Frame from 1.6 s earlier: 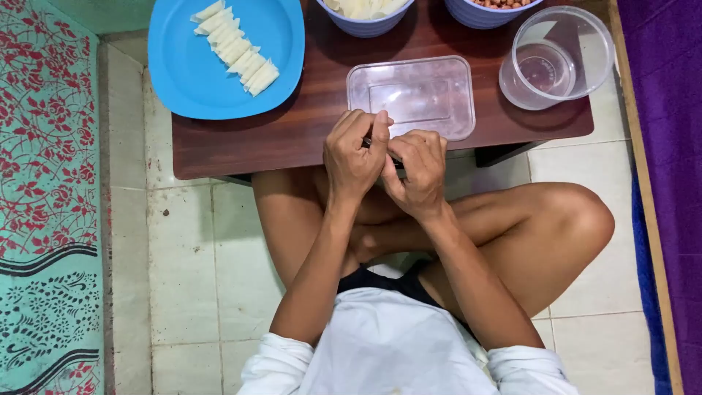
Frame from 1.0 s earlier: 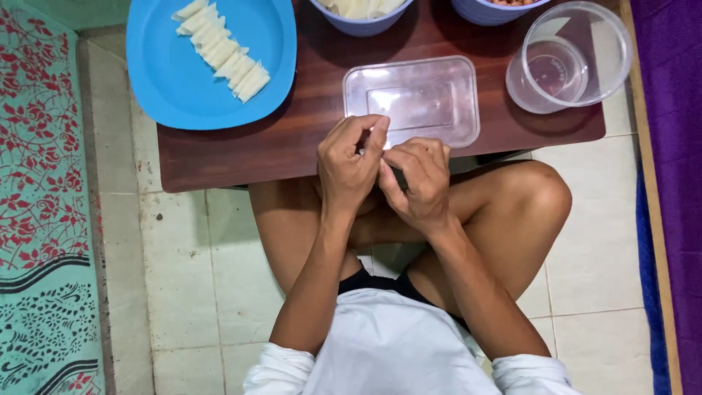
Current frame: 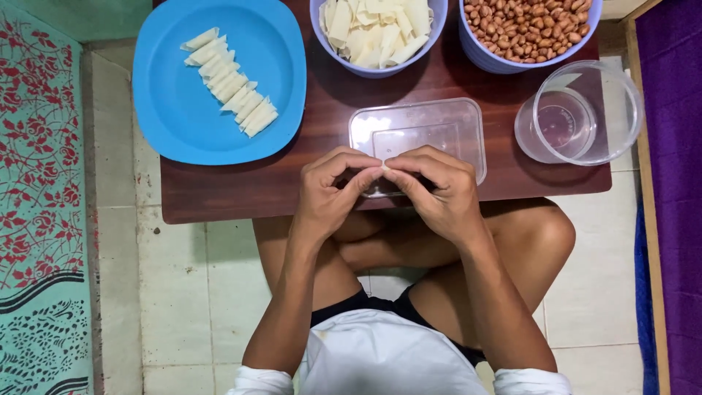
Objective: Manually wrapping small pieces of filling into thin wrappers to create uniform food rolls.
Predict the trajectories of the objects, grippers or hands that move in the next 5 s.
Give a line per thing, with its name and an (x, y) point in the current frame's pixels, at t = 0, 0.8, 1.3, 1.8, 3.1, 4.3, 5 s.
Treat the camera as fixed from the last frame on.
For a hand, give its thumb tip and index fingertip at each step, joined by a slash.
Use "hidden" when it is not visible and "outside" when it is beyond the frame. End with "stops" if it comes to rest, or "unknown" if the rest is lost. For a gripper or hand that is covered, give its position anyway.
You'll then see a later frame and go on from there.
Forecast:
thin white rolled wrapper: (383, 166) (330, 156) (292, 156) (385, 158) (411, 146) (409, 149) (418, 150)
left hand: (381, 167)/(383, 162) (323, 162)/(324, 154) (290, 161)/(288, 154) (380, 163)/(380, 158) (408, 150)/(408, 133) (411, 151)/(410, 131) (409, 150)/(412, 140)
right hand: (388, 170)/(383, 164) (345, 152)/(334, 151) (302, 157)/(295, 154) (393, 163)/(392, 156) (418, 154)/(422, 132) (418, 153)/(419, 146) (414, 157)/(408, 148)

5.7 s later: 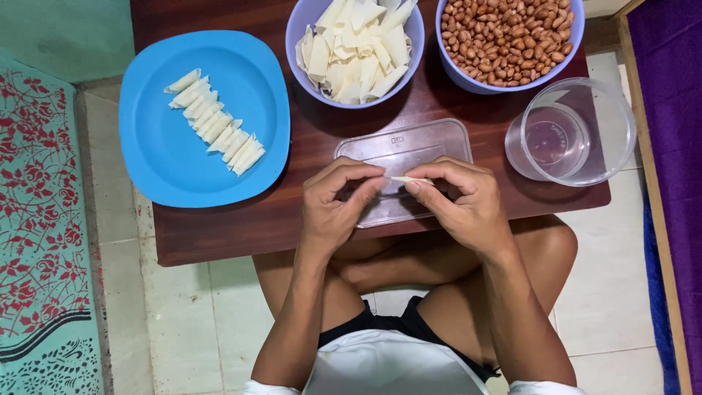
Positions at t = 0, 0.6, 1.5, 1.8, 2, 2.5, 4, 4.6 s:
thin white rolled wrapper: (410, 180) (403, 185) (405, 194) (407, 195) (406, 191) (401, 190) (394, 189) (393, 186)
left hand: (382, 178)/(385, 170) (399, 194)/(395, 168) (400, 201)/(400, 192) (400, 201)/(401, 194) (389, 192)/(389, 185) (401, 196)/(402, 183) (396, 193)/(395, 186) (393, 191)/(390, 186)
right hand: (407, 182)/(403, 176) (410, 184)/(404, 183) (406, 194)/(401, 195) (405, 195)/(401, 195) (409, 192)/(404, 192) (406, 192)/(402, 188) (404, 191)/(399, 185) (420, 177)/(422, 172)

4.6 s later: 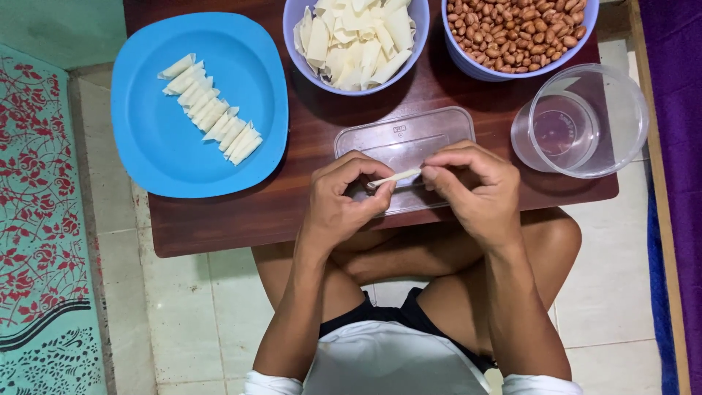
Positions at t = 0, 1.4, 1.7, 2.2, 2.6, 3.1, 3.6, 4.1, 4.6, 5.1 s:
thin white rolled wrapper: (396, 177) (156, 55) (169, 60) (168, 64) (177, 67) stops
thin white wrapper sheet: hidden hidden hidden hidden hidden hidden (382, 71) (379, 100) (412, 153) (393, 155)
left hand: (396, 182)/(394, 177) (159, 62)/(153, 59) (168, 64)/(162, 63) (161, 67)/(163, 72) (148, 71)/(154, 71) (290, 77)/(296, 69) (376, 85)/(373, 82) (375, 96)/(364, 99) (408, 158)/(407, 150) (398, 160)/(398, 145)
right hand: (424, 168)/(426, 163) (179, 49)/(171, 49) (191, 52)/(182, 55) (191, 56)/(181, 63) (200, 58)/(184, 62) (404, 56)/(381, 47) (394, 83)/(384, 65) (392, 113)/(380, 95) (425, 145)/(410, 133) (424, 149)/(414, 143)

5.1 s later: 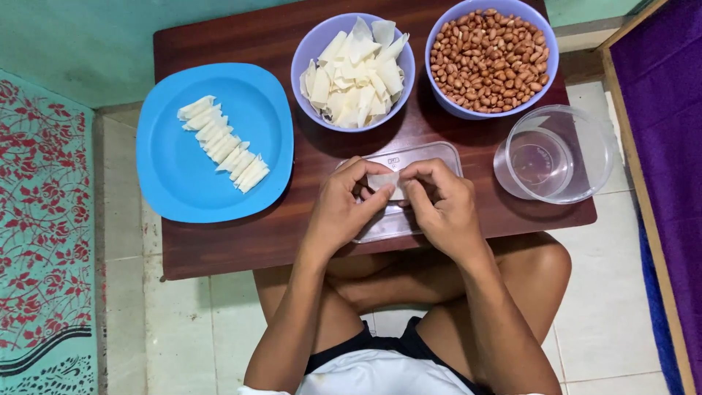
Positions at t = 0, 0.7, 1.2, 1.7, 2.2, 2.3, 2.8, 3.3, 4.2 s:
left hand: (390, 188)/(390, 174) (379, 181)/(386, 158) (383, 179)/(390, 189) (386, 181)/(380, 222) (388, 196)/(381, 159) (395, 197)/(380, 159) (382, 188)/(371, 156) (383, 186)/(382, 178) (381, 185)/(385, 179)
right hand: (413, 178)/(404, 173) (397, 180)/(396, 167) (405, 175)/(402, 186) (399, 184)/(396, 186) (404, 193)/(401, 187) (403, 195)/(401, 185) (399, 188)/(400, 177) (405, 182)/(403, 180) (414, 175)/(395, 178)

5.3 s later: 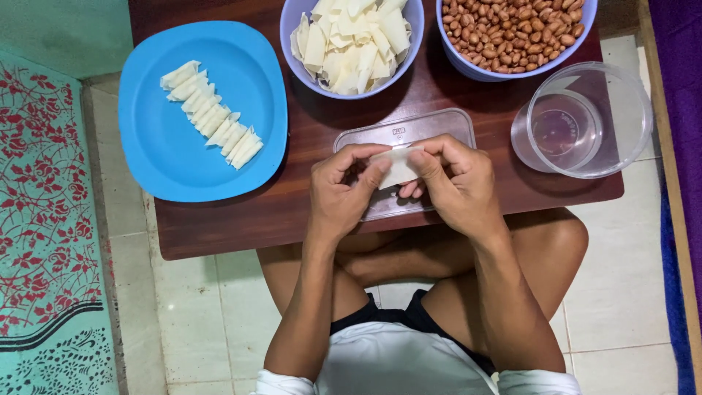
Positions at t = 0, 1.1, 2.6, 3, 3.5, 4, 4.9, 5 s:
thin white wrapper sheet: (396, 167) (393, 163) (397, 164) (396, 172) (405, 157) (404, 158) (406, 153) (407, 153)
left hand: (388, 159)/(389, 149) (395, 168)/(383, 147) (389, 164)/(388, 168) (394, 164)/(392, 157) (389, 171)/(392, 156) (385, 171)/(399, 161) (382, 167)/(377, 130) (383, 167)/(377, 128)
right hand: (411, 153)/(402, 157) (408, 157)/(401, 160) (407, 161)/(408, 140) (405, 156)/(398, 159) (435, 138)/(430, 129) (427, 150)/(411, 150) (436, 140)/(426, 134) (437, 138)/(428, 130)

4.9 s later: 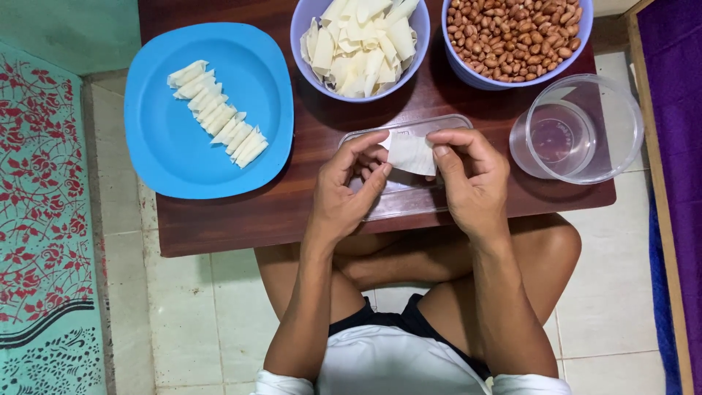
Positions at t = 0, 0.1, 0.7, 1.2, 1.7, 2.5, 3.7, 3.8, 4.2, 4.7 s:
thin white wrapper sheet: (411, 154) (413, 154) (407, 162) (395, 172) (396, 175) (395, 163) (394, 172) stops
left hand: (387, 168)/(384, 131) (388, 168)/(384, 129) (385, 165)/(379, 120) (385, 161)/(383, 123) (392, 167)/(384, 125) (392, 165)/(397, 166) (393, 160)/(392, 153) (384, 155)/(385, 149) (402, 168)/(397, 155) (382, 158)/(397, 164)
right hand: (440, 142)/(431, 136) (441, 141)/(433, 133) (435, 144)/(427, 132) (414, 161)/(408, 135) (417, 158)/(412, 134) (451, 152)/(414, 136) (404, 167)/(400, 164) (405, 166)/(401, 165) (407, 165)/(400, 167) (411, 157)/(401, 157)

